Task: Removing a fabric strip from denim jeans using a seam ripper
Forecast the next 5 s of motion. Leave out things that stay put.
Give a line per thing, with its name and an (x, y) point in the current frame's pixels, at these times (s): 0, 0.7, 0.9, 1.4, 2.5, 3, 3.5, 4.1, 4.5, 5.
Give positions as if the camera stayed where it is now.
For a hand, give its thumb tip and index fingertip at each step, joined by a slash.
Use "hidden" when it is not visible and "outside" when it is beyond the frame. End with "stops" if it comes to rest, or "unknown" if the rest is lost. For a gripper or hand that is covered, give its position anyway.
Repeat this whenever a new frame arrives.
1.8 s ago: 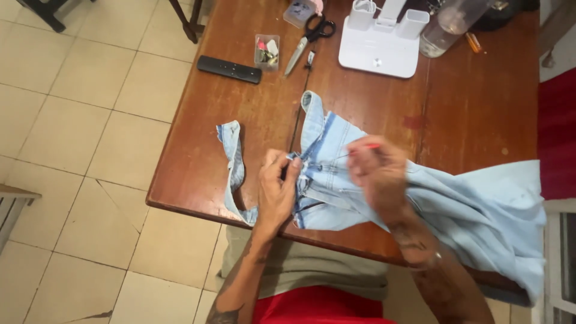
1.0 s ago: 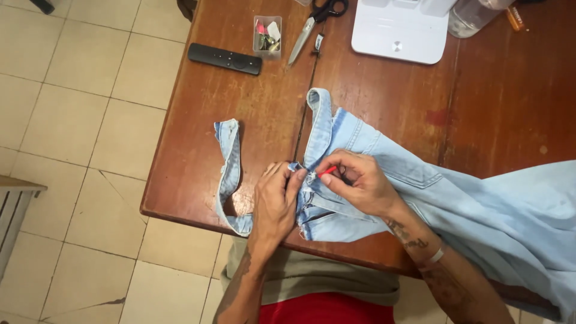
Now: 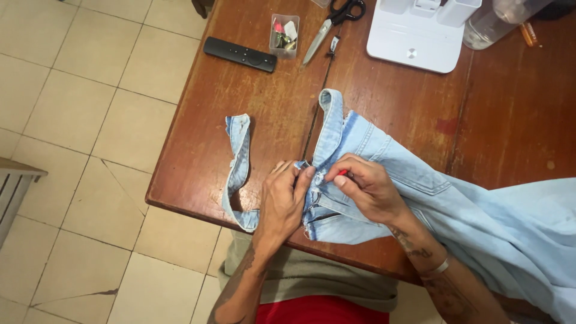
red seam ripper: (341, 173) (337, 178) (333, 186) (337, 176) (347, 154) (360, 144) (347, 157) (332, 167) (319, 174) (330, 156)
left hand: (312, 166)/(299, 187) (312, 166)/(297, 188) (311, 168)/(297, 188) (297, 163)/(292, 187) (304, 148)/(304, 161) (334, 174)/(315, 162) (315, 156)/(307, 174) (312, 157)/(302, 174) (309, 157)/(301, 175) (304, 154)/(296, 174)
right hand: (334, 175)/(327, 178) (329, 178)/(322, 180) (327, 187)/(318, 187) (333, 176)/(326, 176) (342, 154)/(333, 156) (370, 137)/(355, 139) (339, 155)/(330, 158) (329, 165)/(322, 165) (316, 174)/(310, 171) (334, 153)/(323, 156)

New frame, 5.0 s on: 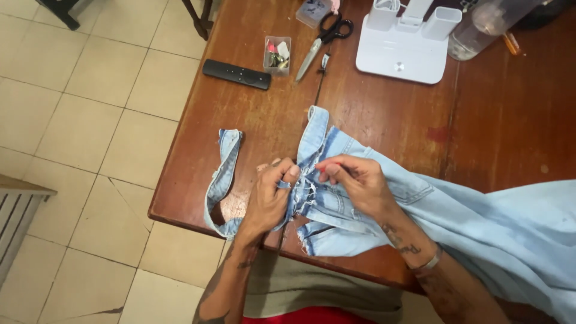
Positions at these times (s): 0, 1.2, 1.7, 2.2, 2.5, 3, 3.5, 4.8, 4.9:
light blue denim jeans: (405, 205) (409, 206) (403, 216) (425, 225) (399, 226) (423, 230) (414, 227) (410, 215) (409, 215)
red seam ripper: (324, 168) (345, 164) (359, 140) (378, 106) (324, 81) (358, 126) (336, 220) (352, 213) (367, 234)
left hand: (298, 166)/(291, 186) (275, 163)/(275, 178) (294, 163)/(288, 175) (296, 169)/(299, 182) (281, 143)/(276, 161) (287, 178)/(289, 185) (302, 213)/(298, 225) (314, 200)/(316, 218) (316, 206)/(316, 220)
right hand: (327, 165)/(317, 168) (336, 162)/(338, 158) (392, 123)/(390, 121) (369, 100)/(360, 87) (302, 79)/(301, 87) (333, 124)/(337, 113) (320, 208)/(321, 211) (366, 215)/(359, 201) (360, 227)/(368, 208)

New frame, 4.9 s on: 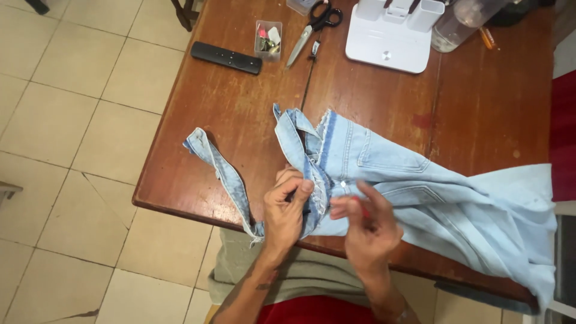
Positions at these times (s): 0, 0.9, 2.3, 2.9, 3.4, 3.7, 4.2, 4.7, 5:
light blue denim jeans: (400, 187) (397, 185) (412, 190) (405, 192) (406, 191) (403, 190) (401, 189) (411, 184) (400, 185)
red seam ripper: (360, 207) (349, 215) (367, 180) (335, 174) (330, 186) (339, 187) (355, 189) (371, 192) (337, 200)
left hand: (310, 182)/(310, 197) (313, 183)/(312, 199) (306, 179)/(302, 194) (300, 179)/(296, 197) (320, 192)/(320, 189) (309, 197)/(319, 213) (315, 166)/(319, 189) (304, 175)/(298, 201) (306, 177)/(304, 201)
right hand: (353, 201)/(361, 182) (337, 199)/(341, 205) (383, 170)/(372, 180) (321, 171)/(324, 186) (318, 185)/(321, 202) (319, 192)/(305, 194) (323, 171)/(321, 178) (365, 192)/(363, 183) (336, 206)/(348, 205)

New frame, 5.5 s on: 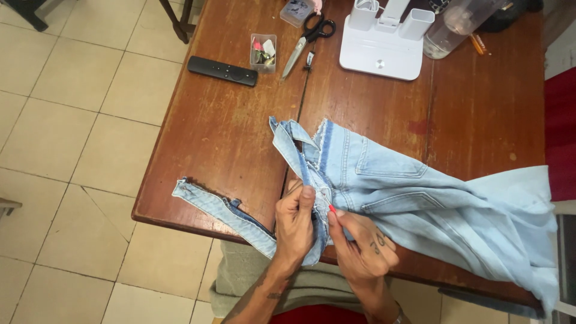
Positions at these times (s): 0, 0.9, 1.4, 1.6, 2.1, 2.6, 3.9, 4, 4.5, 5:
light blue denim jeans: (398, 193) (414, 199) (410, 201) (406, 198) (418, 200) (403, 195) stops
red seam ripper: (332, 209) (365, 183) (343, 158) (338, 152) (365, 169) (340, 208) (342, 206) (342, 205) (336, 201) (360, 216)
left hand: (307, 188)/(306, 212) (310, 190)/(313, 207) (327, 196)/(312, 217) (322, 193)/(314, 215) (318, 189)/(313, 214) (316, 189)/(315, 214) (320, 191)/(316, 215) (319, 190)/(316, 215) (322, 191)/(319, 214) (312, 183)/(310, 208)
right hand: (334, 212)/(340, 213) (377, 186)/(378, 188) (335, 154)/(341, 162) (339, 148)/(343, 158) (368, 164)/(373, 180) (339, 214)/(350, 216) (348, 210)/(353, 220) (348, 209)/(354, 221) (334, 204)/(346, 217) (353, 201)/(356, 210)

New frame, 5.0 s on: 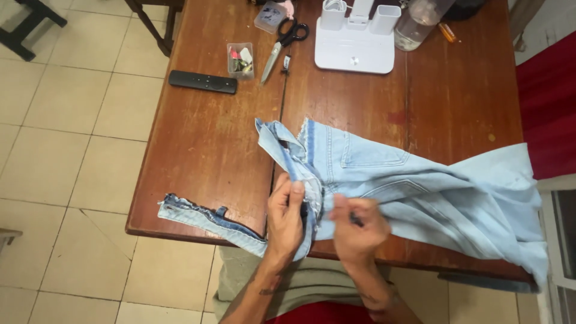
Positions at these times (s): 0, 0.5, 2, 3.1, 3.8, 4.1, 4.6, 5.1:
light blue denim jeans: (385, 183) (389, 189) (396, 190) (385, 185) (382, 183) (382, 183) (384, 184) (388, 186)
red seam ripper: (347, 211) hidden (346, 171) (344, 215) (342, 218) (342, 219) (334, 210) (346, 188)
left hand: (297, 182)/(298, 207) (296, 182)/(290, 205) (287, 183)/(295, 203) (313, 190)/(319, 207) (315, 191)/(320, 210) (315, 190)/(320, 211) (317, 194)/(315, 214) (313, 192)/(311, 197)
right hand: (338, 197)/(343, 205) (319, 174)/(313, 176) (319, 173)/(334, 161) (337, 208)/(339, 204) (334, 210)/(343, 207) (334, 210)/(342, 207) (327, 201)/(335, 199) (327, 186)/(344, 202)

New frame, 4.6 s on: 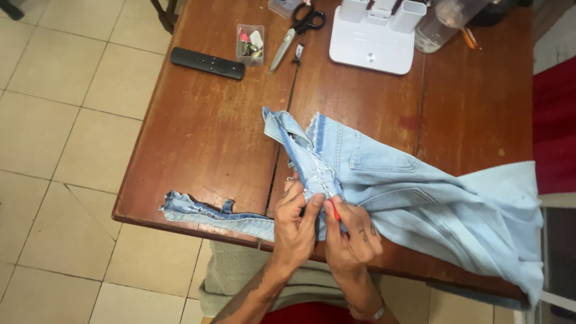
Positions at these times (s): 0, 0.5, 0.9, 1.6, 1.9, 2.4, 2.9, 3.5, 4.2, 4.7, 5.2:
red seam ripper: (335, 212) (349, 188) (344, 192) (356, 207) (362, 214) (338, 212) (337, 210) (336, 209) (332, 203) (345, 223) (342, 224)
left hand: (318, 194)/(314, 214) (314, 191)/(311, 196) (315, 194)/(328, 184) (306, 189)/(313, 189) (314, 188)/(321, 201) (318, 191)/(323, 203) (318, 191)/(320, 207) (319, 190)/(320, 209) (320, 194)/(322, 204) (306, 189)/(306, 208) (306, 189)/(307, 211)
right hand: (328, 202)/(337, 200) (328, 184)/(344, 203) (328, 192)/(325, 196) (364, 181)/(343, 181) (369, 220)/(363, 201) (336, 216)/(348, 222) (335, 215)/(346, 220) (334, 215)/(345, 220) (333, 207)/(341, 214) (336, 206)/(344, 216) (328, 205)/(335, 214)

